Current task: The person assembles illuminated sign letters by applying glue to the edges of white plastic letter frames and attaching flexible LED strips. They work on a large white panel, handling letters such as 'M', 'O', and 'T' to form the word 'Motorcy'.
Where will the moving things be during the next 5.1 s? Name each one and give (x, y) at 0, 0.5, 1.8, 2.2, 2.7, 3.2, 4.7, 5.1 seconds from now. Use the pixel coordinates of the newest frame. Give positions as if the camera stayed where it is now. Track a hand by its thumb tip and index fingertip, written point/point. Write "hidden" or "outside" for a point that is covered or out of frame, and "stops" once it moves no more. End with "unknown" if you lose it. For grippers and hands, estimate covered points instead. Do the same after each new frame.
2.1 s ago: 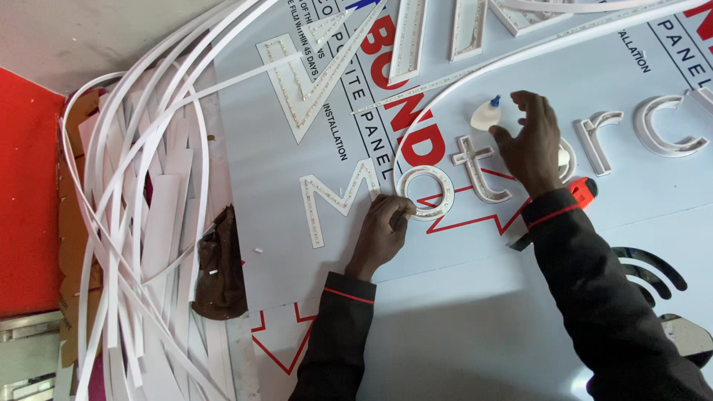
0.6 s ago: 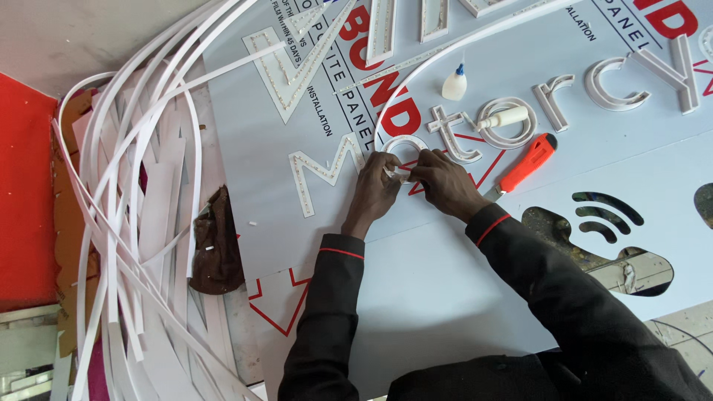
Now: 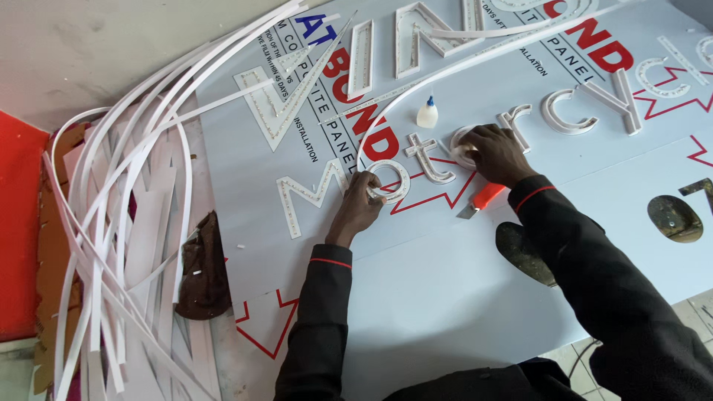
cream spray bottle: (466, 148) (420, 196) (442, 214) stops
long white plastic edging strip: (429, 80) (423, 82) (420, 84) (422, 83) (421, 84) (422, 83) (416, 88) (414, 88)
left hand: (380, 201)/(379, 188) (382, 199)/(379, 185) (381, 202)/(380, 196) (381, 200)/(388, 199) (381, 201)/(390, 201) (382, 203)/(391, 202) (361, 191)/(370, 192) (361, 191)/(368, 192)
right hand: (467, 154)/(461, 144) (402, 195)/(411, 199) (427, 189)/(427, 185) (405, 195)/(400, 195) stops

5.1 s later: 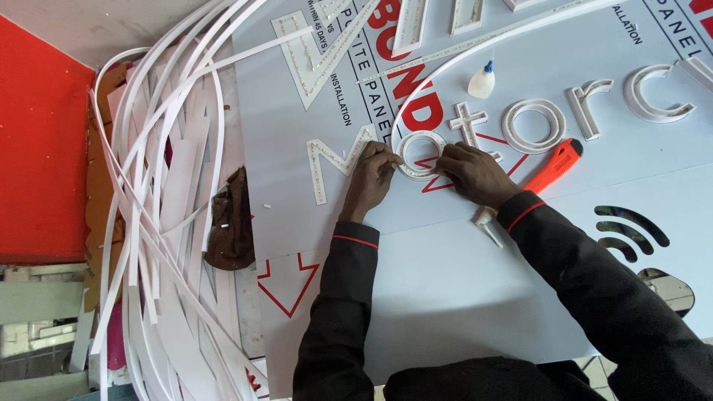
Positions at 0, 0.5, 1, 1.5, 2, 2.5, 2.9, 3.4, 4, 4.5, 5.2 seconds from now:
glue bottle with blue nozzle: (481, 82) (481, 82) (467, 123) (465, 145) (438, 153) (437, 150) (442, 148) (452, 145) (461, 138) (362, 100) (359, 109)
long white plastic edging strip: (471, 48) (474, 47) (459, 54) (451, 57) (454, 56) (452, 57) (457, 55) (456, 56) (451, 57) (462, 49) (462, 49)
left hand: (394, 162)/(401, 165) (393, 161)/(401, 163) (392, 157)/(399, 149) (392, 152)/(402, 148) (392, 153)/(401, 148) (394, 149)/(404, 145) (396, 150)/(406, 146) (395, 148)/(405, 146) (391, 148)/(398, 137) (349, 135)/(353, 129) (385, 160)/(387, 156)
right hand: (441, 171)/(435, 175) (477, 100)/(496, 68) (453, 133)/(457, 109) (456, 153)/(471, 135) (423, 159)/(432, 145) (426, 153)/(434, 142) (430, 149)/(438, 140) (436, 141)/(444, 140) (450, 144)/(467, 131) (357, 110)/(354, 91) (435, 208)/(432, 201)

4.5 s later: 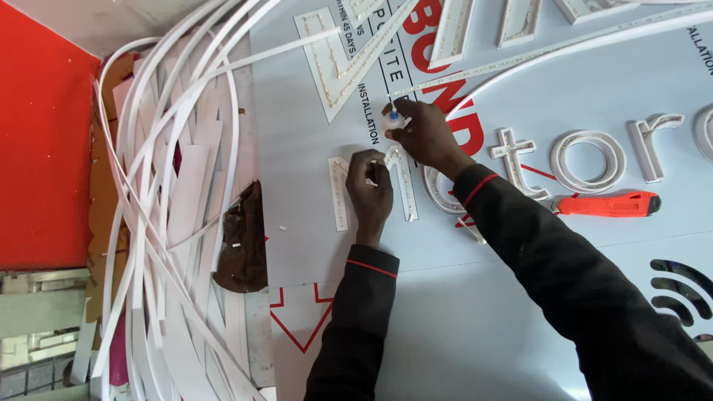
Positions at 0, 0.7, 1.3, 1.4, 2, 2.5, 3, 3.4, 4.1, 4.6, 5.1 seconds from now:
glue bottle with blue nozzle: (394, 121) (389, 130) (389, 130) (389, 130) (389, 130) (389, 130) (389, 130) (389, 130) (389, 130) (389, 130) (417, 122)
long white plastic edging strip: (513, 70) (513, 70) (504, 73) (503, 69) (511, 81) (506, 91) (503, 88) (502, 88) (526, 83) (530, 80) (555, 72)
left hand: (377, 161)/(384, 155) (416, 189)/(418, 186) (413, 195)/(416, 183) (425, 201)/(415, 188) (431, 208)/(412, 190) (435, 210)/(417, 191) (436, 206)/(418, 192) (434, 206)/(420, 193) (432, 176)/(428, 161) stops
right hand: (388, 132)/(386, 111) (471, 252)/(467, 244) (437, 158)/(424, 156) (441, 156)/(428, 155) (446, 173)/(438, 170) (440, 177)/(436, 173) (436, 176)/(434, 170) (434, 174)/(433, 170) (435, 178)/(438, 175) (442, 163)/(438, 156) (412, 127)/(403, 110)

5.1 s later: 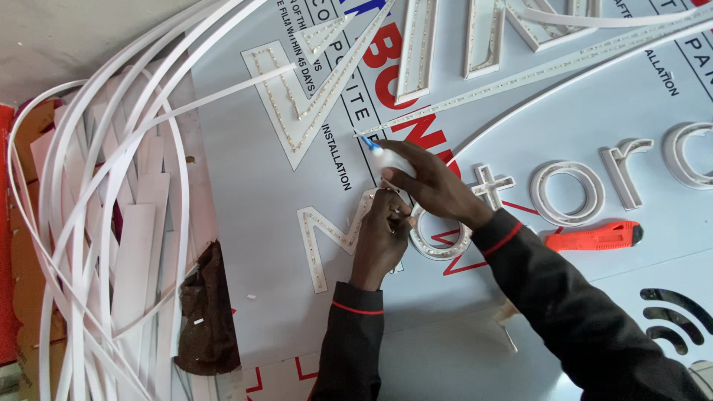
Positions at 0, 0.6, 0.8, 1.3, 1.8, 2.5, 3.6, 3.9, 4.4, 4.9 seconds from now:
glue bottle with blue nozzle: (390, 163) (459, 220) (458, 214) (462, 225) (461, 236) (385, 158) (375, 158) stops
long white plastic edging strip: (529, 100) (525, 106) (524, 105) (521, 111) (525, 109) (532, 104) (526, 175) (527, 217) (566, 256) (563, 276)
right hand: (385, 170)/(373, 150) (450, 227)/(454, 209) (450, 220)/(454, 205) (458, 232)/(452, 214) (456, 243)/(454, 226) (381, 166)/(371, 143) (544, 180)/(529, 173) (538, 232)/(530, 210) (574, 273)/(574, 241) (589, 312)/(586, 272)

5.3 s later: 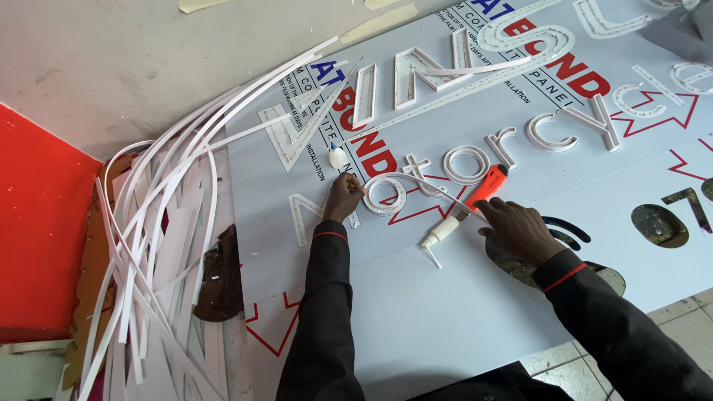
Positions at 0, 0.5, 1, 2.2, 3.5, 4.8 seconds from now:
glue bottle with blue nozzle: (338, 157) (338, 157) (338, 157) (358, 146) (395, 174) (365, 153)
cream spray bottle: (441, 232) (426, 240) (413, 137) (424, 135) stops
long white plastic edging strip: (474, 212) (470, 203) (458, 193) (409, 156) (394, 168) (404, 171)
right hand: (483, 234)/(479, 208) (434, 245)/(422, 236) (414, 143)/(409, 132) (358, 148)/(344, 135) (398, 173)/(391, 165) (364, 157)/(355, 145)

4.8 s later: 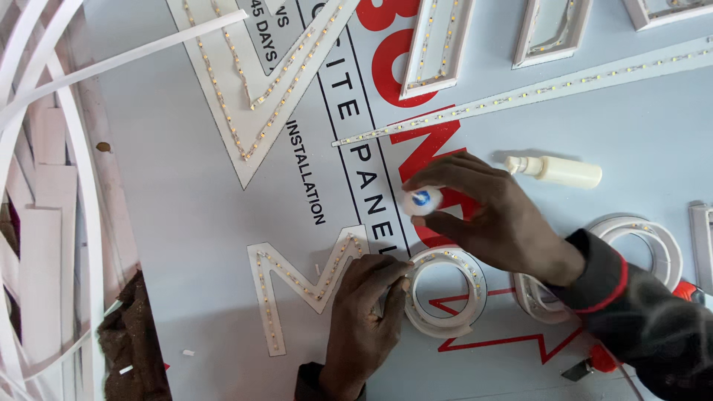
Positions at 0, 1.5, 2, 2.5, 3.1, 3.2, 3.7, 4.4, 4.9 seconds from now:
cream spray bottle: (560, 172) (560, 172) (560, 172) (560, 172) (560, 172) (560, 172) (560, 172) (534, 157) (513, 293)
long white plastic edging strip: (507, 287) (441, 263) (433, 247) (441, 252) (446, 245) (446, 248) (453, 257) (550, 333) (562, 346)
left hand: (402, 281)/(410, 268) (396, 300)/(401, 291) (416, 275)/(412, 264) (411, 294)/(410, 276) (409, 264)/(415, 259) (421, 261)/(421, 257) (449, 240)/(456, 243) (449, 231)/(454, 233) (451, 229)/(458, 233)
right hand: (420, 218)/(407, 187) (479, 249)/(453, 249) (465, 254)/(452, 249) (456, 261)/(454, 255) (467, 265)/(460, 259) (471, 265)/(459, 259) (471, 258)/(465, 260) (545, 174)/(537, 131) (489, 319)/(489, 288)

